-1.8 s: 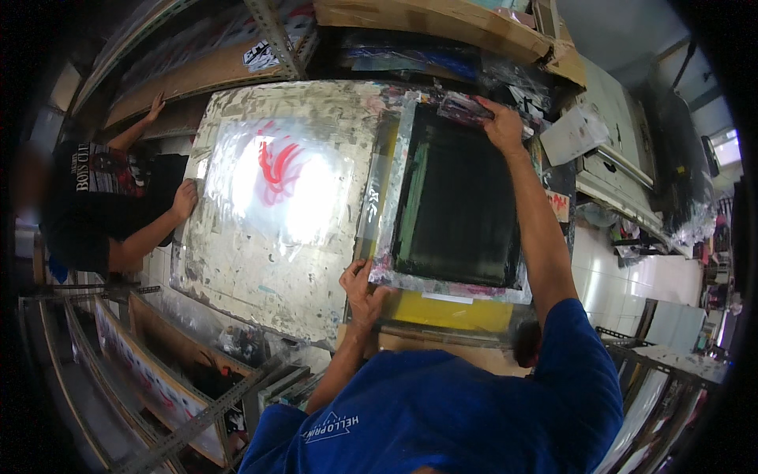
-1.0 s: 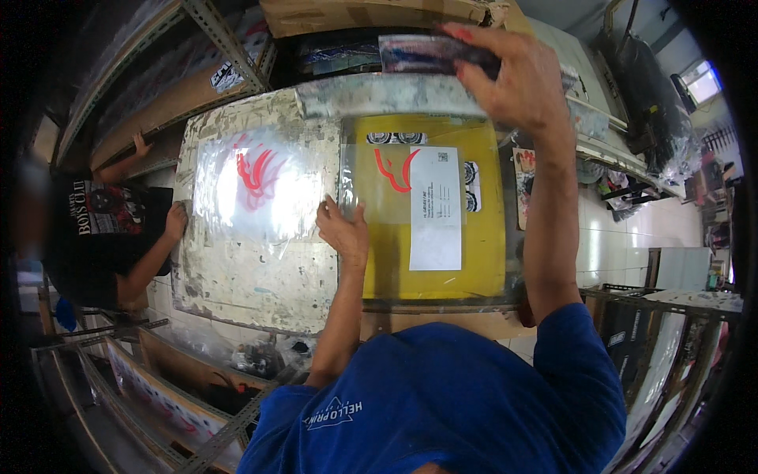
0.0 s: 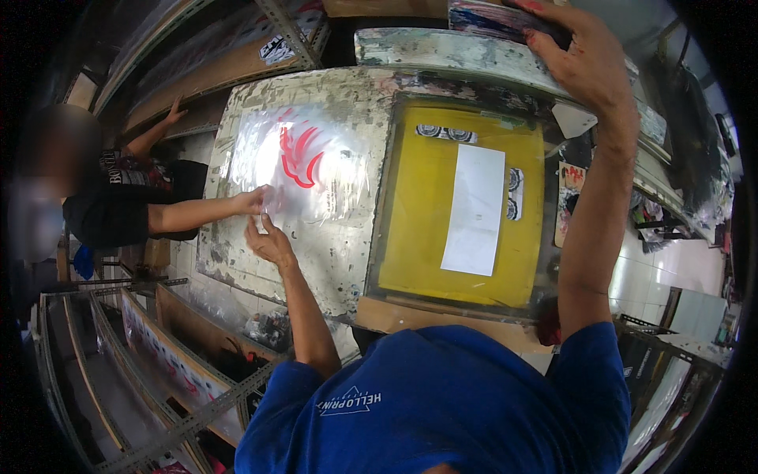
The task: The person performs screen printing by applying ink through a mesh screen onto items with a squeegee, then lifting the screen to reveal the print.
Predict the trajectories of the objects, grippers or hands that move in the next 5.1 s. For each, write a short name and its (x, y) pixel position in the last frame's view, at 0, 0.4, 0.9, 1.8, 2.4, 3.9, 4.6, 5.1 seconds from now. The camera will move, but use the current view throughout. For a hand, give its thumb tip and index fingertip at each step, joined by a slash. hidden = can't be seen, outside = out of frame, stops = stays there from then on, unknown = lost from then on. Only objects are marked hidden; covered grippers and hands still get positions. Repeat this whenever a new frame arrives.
ink-stained screen printing frame: (497, 62) (498, 58) (504, 58) (503, 61) (504, 85) (472, 172) (492, 142) (512, 66)
paint-stained squeegee: (503, 20) (507, 21) (507, 18) (497, 21) (498, 44) (486, 92) (495, 133) (504, 24)
clear plastic sheet with red design: (314, 180) (204, 119) (204, 119) hidden hidden hidden hidden hidden
clear plastic sheet with red design: hidden (306, 160) (387, 190) (444, 180) (446, 180) hidden (451, 202) (456, 181)
left hand: (264, 213)/(257, 214) (337, 189)/(330, 181) (428, 200)/(422, 193) (472, 209)/(470, 182) (477, 198)/(462, 162) (415, 266)/(394, 237) (402, 181)/(363, 160) (410, 197)/(406, 195)
right hand: (536, 34)/(525, 2) (535, 34)/(527, 6) (539, 31)/(525, 3) (535, 29)/(524, 8) (532, 57)/(527, 23) (489, 95)/(481, 76) (518, 154)/(507, 104) (524, 33)/(520, 7)

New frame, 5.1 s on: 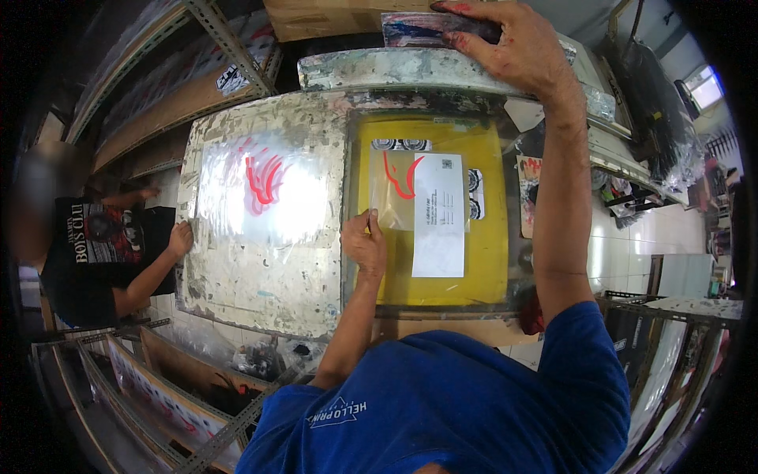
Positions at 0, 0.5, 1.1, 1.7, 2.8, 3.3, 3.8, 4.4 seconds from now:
ink-stained screen printing frame: (450, 71) (441, 65) (437, 65) (446, 61) (448, 67) (440, 150) (434, 175) (428, 178)
paint-stained squeegee: (438, 31) (437, 26) (445, 29) (444, 25) (436, 31) (434, 174) (443, 222) (439, 97)
clear plastic sheet with red design: (415, 190) (305, 201) (158, 181) (158, 181) hidden hidden hidden hidden
clear plastic sheet with red design: hidden hidden (274, 190) (375, 212) (406, 191) hidden hidden hidden
left hand: (371, 212)/(367, 210) (259, 235)/(261, 235) (303, 214)/(295, 209) (409, 232)/(401, 208) (438, 216)/(432, 189) (386, 226)/(330, 192) (386, 272)/(361, 250) (387, 275)/(362, 254)
right hand: (458, 37)/(454, 11) (451, 35)/(448, 7) (462, 34)/(459, 8) (464, 33)/(465, 7) (460, 39)/(465, 11) (452, 183)/(443, 147) (440, 236)/(424, 203) (441, 101)/(429, 82)

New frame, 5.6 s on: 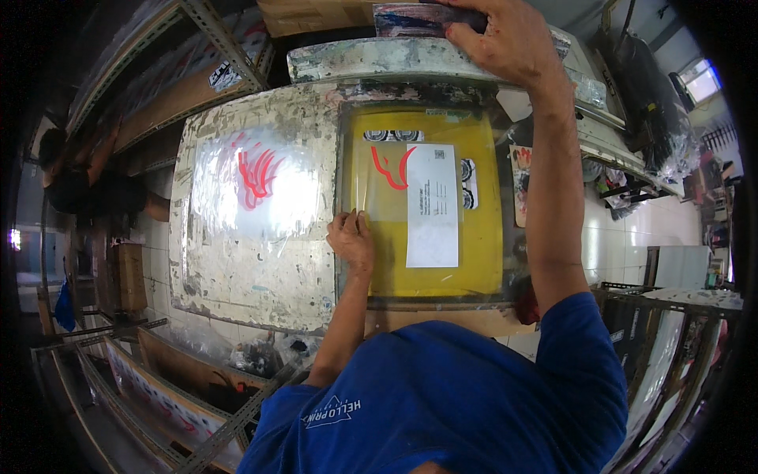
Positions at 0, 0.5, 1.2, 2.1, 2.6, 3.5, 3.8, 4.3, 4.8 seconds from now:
ink-stained screen printing frame: (441, 58) (435, 55) (427, 140) (432, 174) (435, 178) (434, 172) (430, 174) stops
paint-stained squeegee: (429, 20) (426, 16) (428, 180) (423, 91) stops
clear plastic sheet with red design: (404, 181) (338, 168) (256, 223) (256, 223) (256, 223) hidden hidden hidden hidden
small dark rag: hidden hidden hidden hidden (528, 185) (491, 123) (450, 184) (430, 210) (410, 206)
left hand: (361, 214)/(355, 210) (281, 207)/(285, 205) (370, 229)/(324, 195) (382, 266)/(353, 245) (377, 266)/(349, 243) (381, 265)/(352, 244) (382, 266)/(351, 243) (389, 266)/(352, 243) (391, 266)/(353, 244)
right hand: (463, 29)/(453, 5) (460, 23)/outside (450, 191)/(445, 157) (424, 93)/(416, 70) (532, 183)/(536, 179) (490, 120)/(489, 107) (449, 182)/(446, 179) (428, 202)/(427, 199) (411, 200)/(406, 199)

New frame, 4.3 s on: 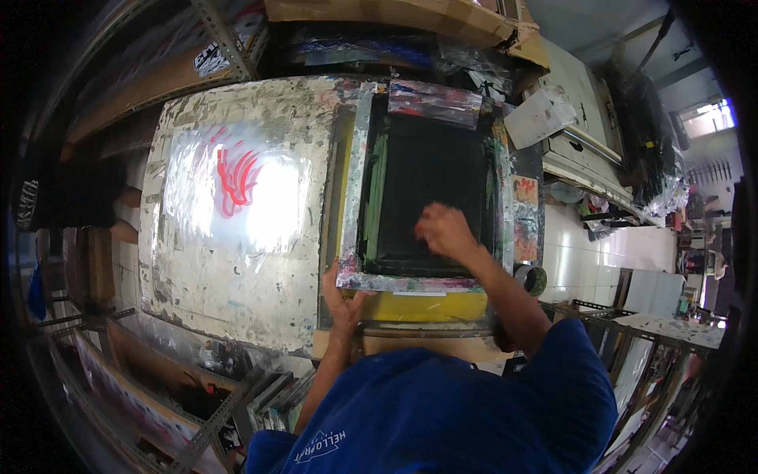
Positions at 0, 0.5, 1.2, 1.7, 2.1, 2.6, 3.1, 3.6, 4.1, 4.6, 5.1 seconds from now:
small dark rag: (422, 231) (401, 225) (449, 142) (469, 151) (480, 163) (476, 226) (473, 193) (424, 202) (467, 232) (465, 246) (459, 232)
right hand: (422, 224)/(421, 221) (404, 220)/(400, 219) (446, 148)/(443, 145) (470, 159)/(467, 156) (479, 166)/(478, 164) (474, 235)/(469, 225) (475, 195)/(473, 191) (428, 205)/(424, 200) (459, 244)/(456, 237) (459, 248)/(454, 240) (461, 231)/(456, 226)

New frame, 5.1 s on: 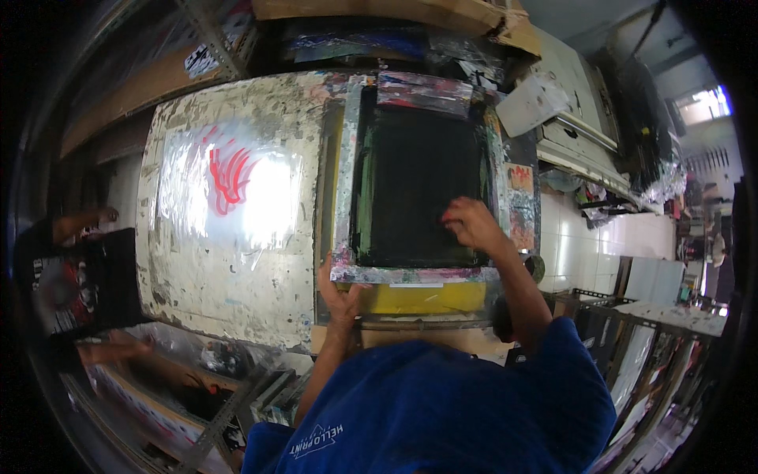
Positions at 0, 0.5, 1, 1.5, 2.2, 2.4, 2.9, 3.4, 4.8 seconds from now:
ink-stained screen printing frame: (419, 181) (439, 171) (437, 171) (435, 173) (436, 176) (440, 172) (440, 171) (433, 175) (442, 175)
small dark rag: (451, 222) (457, 271) hidden hidden hidden hidden hidden hidden hidden
left hand: (366, 278)/(331, 255) (356, 259)/(321, 232) (353, 266)/(322, 240) (354, 268)/(323, 246) (353, 270)/(318, 243) (349, 261)/(316, 233) (353, 260)/(321, 237) (349, 271)/(318, 241) (338, 256)/(306, 227)
right hand: (454, 220)/(448, 215) (469, 267)/(467, 254) (471, 217)/(467, 199) (474, 213)/(470, 196) (495, 206)/(490, 187) (529, 192)/(525, 171) (500, 214)/(493, 194) (488, 226)/(476, 206) (497, 199)/(500, 182)

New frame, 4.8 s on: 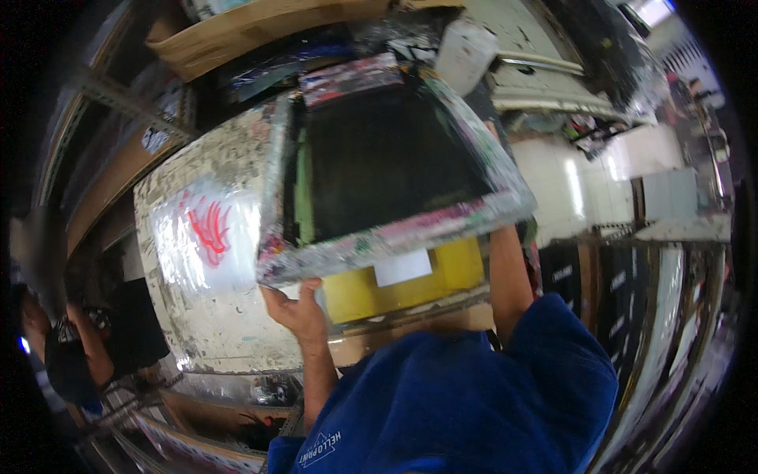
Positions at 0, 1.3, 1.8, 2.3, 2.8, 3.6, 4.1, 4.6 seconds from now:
ink-stained screen printing frame: (385, 166) (384, 170) (382, 170) (383, 171) (382, 171) (380, 168) (382, 168) (368, 171)
left hand: (310, 275)/(273, 258) (319, 273)/(288, 261) (331, 285)/(296, 270) (333, 286)/(295, 270) (334, 286)/(298, 271) (339, 284)/(301, 272) (336, 280)/(300, 269) (334, 260)/(303, 251)
right hand: (456, 168)/(457, 150) (479, 221)/(455, 210) (422, 180)/(390, 169) (427, 210)/(394, 198) (397, 211)/(363, 198) (448, 221)/(412, 200) (487, 182)/(472, 160) (515, 279)/(530, 257)

